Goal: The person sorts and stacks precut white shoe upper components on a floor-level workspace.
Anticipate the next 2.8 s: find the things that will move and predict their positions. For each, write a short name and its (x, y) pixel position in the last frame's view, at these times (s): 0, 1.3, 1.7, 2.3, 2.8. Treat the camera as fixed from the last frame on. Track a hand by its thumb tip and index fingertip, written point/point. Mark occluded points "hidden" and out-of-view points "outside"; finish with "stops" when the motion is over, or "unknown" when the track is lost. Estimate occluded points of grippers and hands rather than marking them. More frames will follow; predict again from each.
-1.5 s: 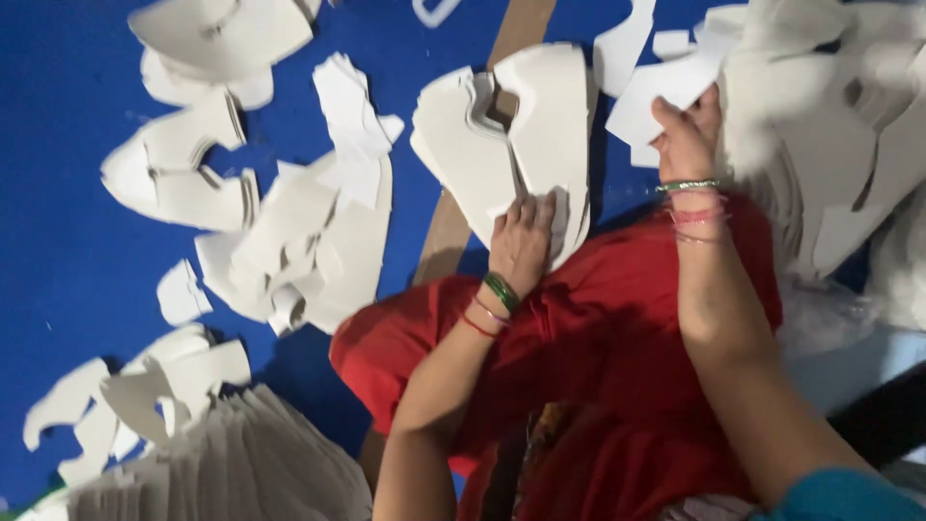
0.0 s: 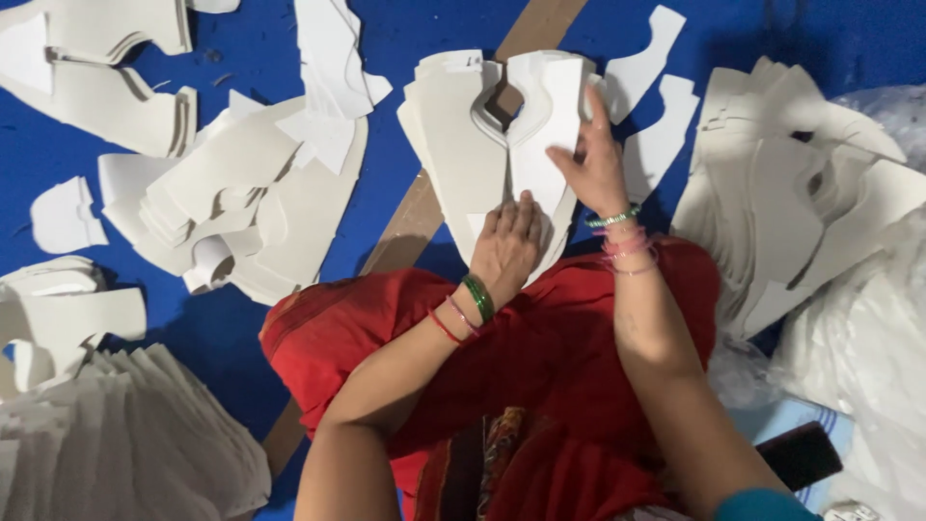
white shoe side panel: (550, 130) (527, 117) (529, 161) stops
left hand: (534, 237)/(532, 203) (530, 234)/(529, 200) (527, 237)/(529, 200) (465, 214)/(473, 183) (462, 236)/(481, 187)
right hand: (547, 148)/(583, 84) (541, 119)/(556, 84) (532, 175)/(562, 132) (543, 204)/(556, 163) (518, 236)/(510, 206)

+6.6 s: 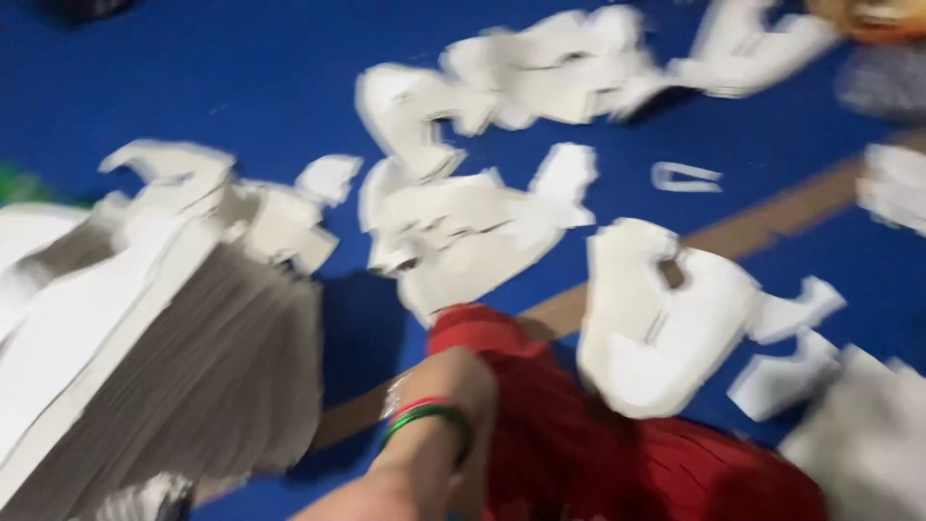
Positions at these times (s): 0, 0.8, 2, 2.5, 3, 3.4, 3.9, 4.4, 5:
white shoe side panel: hidden hidden (579, 207) (579, 207) (575, 203) (570, 196) (594, 156) (599, 238) (588, 235)
white shoe side panel: hidden hidden hidden hidden hidden hidden hidden (568, 282) (611, 256)
white shoe side panel: hidden hidden hidden hidden hidden hidden hidden (580, 289) (622, 261)

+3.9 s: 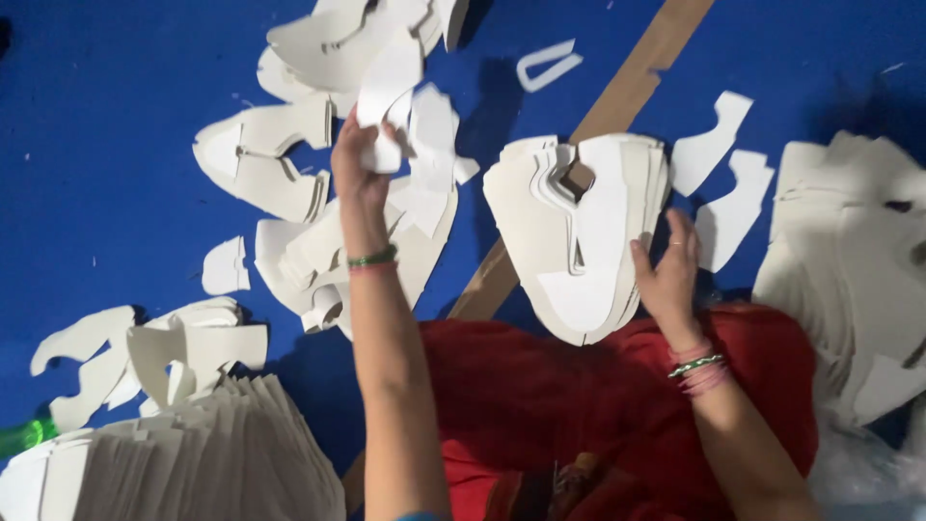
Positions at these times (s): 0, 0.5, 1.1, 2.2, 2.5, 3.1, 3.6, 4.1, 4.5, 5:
white shoe side panel: (388, 90) (439, 172) (424, 177) (498, 196) (498, 196) (493, 176) (413, 171) (429, 148) stops
white shoe side panel: hidden (468, 216) (498, 161) (483, 132) (483, 132) (483, 132) (483, 132) (483, 132) (483, 132) (489, 115)
white shoe side panel: hidden (479, 219) (513, 161) (485, 133) stops
white shoe side panel: (732, 213) (732, 213) (732, 213) (732, 213) (714, 182) (707, 187) (708, 185) (694, 179) (749, 201) (736, 193)
left hand: (368, 133)/(365, 102) (425, 201)/(417, 163) (406, 227)/(403, 184) (442, 219)/(427, 200) (498, 223)/(467, 200) (492, 204)/(480, 185) (423, 188)/(398, 162) (489, 227)/(483, 215) (483, 206)/(474, 196) (487, 132)/(471, 123)
right hand: (631, 245)/(670, 213) (476, 215)/(469, 202) (501, 176)/(507, 177) (709, 216)/(714, 210) (657, 224)/(718, 205) (691, 212)/(702, 213) (716, 196)/(722, 181) (706, 185)/(715, 164) (668, 210)/(712, 183) (570, 244)/(621, 194)

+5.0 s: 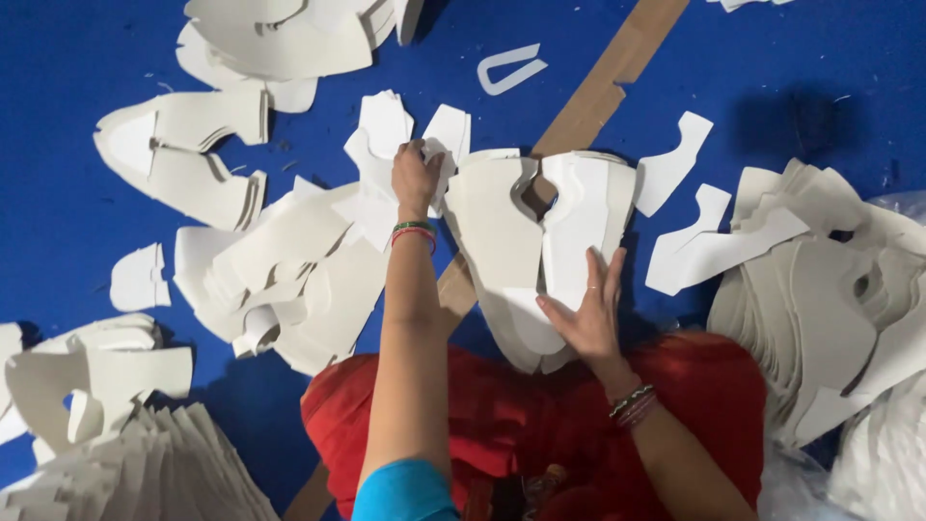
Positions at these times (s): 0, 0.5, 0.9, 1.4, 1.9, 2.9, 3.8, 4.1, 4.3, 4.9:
white shoe side panel: (444, 142) (438, 137) (387, 98) (543, 315) (423, 238) (490, 245) (491, 249) (486, 249) (485, 247) (471, 240)
left hand: (441, 155)/(422, 143) (439, 158)/(437, 158) (371, 113)/(365, 112) (521, 298)/(529, 293) (452, 242)/(447, 236) (505, 265)/(493, 248) (506, 269)/(496, 252) (501, 264)/(491, 247) (501, 264)/(490, 250) (479, 248)/(470, 235)
right hand: (539, 304)/(594, 249) (531, 302)/(578, 249) (531, 309)/(580, 251) (559, 310)/(532, 291) (528, 318)/(531, 294) (513, 351)/(520, 313) (512, 356)/(519, 318) (520, 343)/(519, 314) (520, 344)/(524, 308) (517, 340)/(528, 303)

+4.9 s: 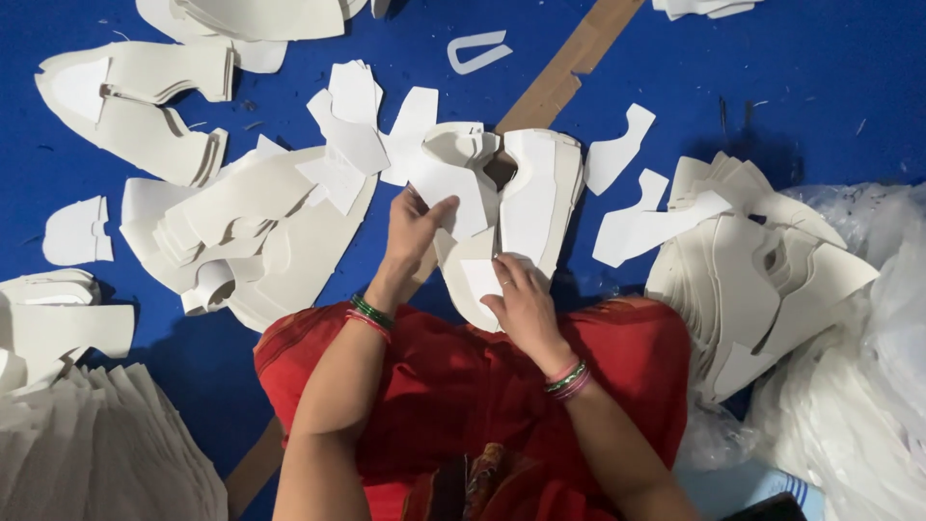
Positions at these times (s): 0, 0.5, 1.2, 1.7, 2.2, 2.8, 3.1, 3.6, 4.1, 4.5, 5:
white shoe side panel: (450, 185) (453, 198) (469, 193) (476, 198) (471, 206) (475, 211) (474, 211) (472, 213) (470, 214) (470, 199) (470, 199)
left hand: (455, 203)/(447, 192) (455, 209)/(449, 202) (468, 219)/(459, 202) (474, 223)/(464, 209) (465, 214)/(451, 202) (466, 208)/(447, 186) (458, 163)/(449, 149) (455, 153)/(448, 145) (466, 168)/(449, 142) (478, 184)/(446, 149) (471, 197)/(438, 166)
right hand: (484, 299)/(497, 263) (484, 306)/(498, 268) (481, 301)/(495, 264) (482, 299)/(495, 260) (479, 302)/(483, 263) (481, 309)/(482, 269) (481, 309)/(483, 269) (480, 302)/(483, 263) (474, 304)/(478, 262) (472, 300)/(476, 261) (495, 273)/(497, 251)

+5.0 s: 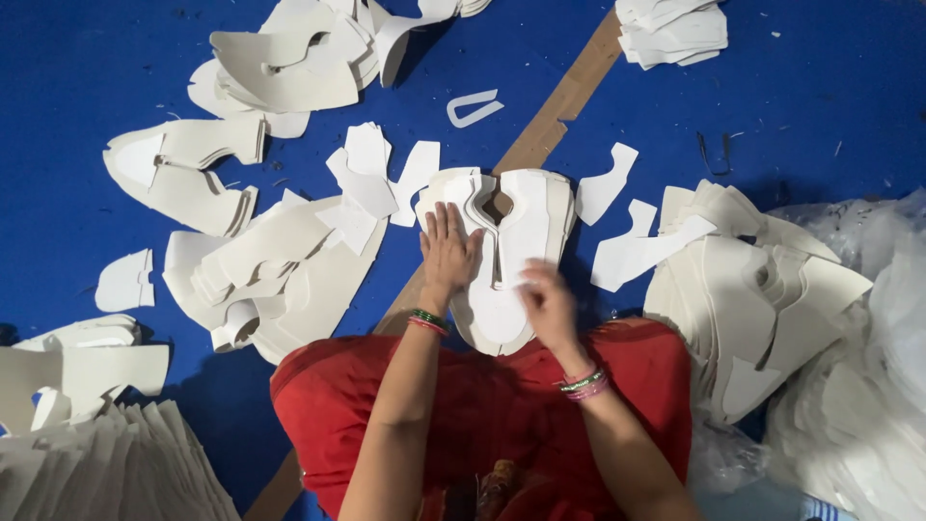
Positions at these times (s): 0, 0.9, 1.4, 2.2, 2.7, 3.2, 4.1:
cream shoe upper with white toe patch: (767, 318) (767, 318) (767, 318) (767, 318) (755, 338) (732, 288) (498, 267)
left hand: (479, 232)/(447, 203) (501, 228)/(468, 196) (501, 240)/(479, 206) (459, 285)/(454, 260) (473, 305)/(459, 278) (522, 297)/(516, 243) (459, 269)/(444, 225)
right hand: (504, 303)/(505, 282) (512, 275)/(564, 244) (511, 268)/(563, 240) (779, 358)/(807, 357) (747, 385)/(750, 399) (765, 311)/(791, 277) (632, 273)/(645, 273)

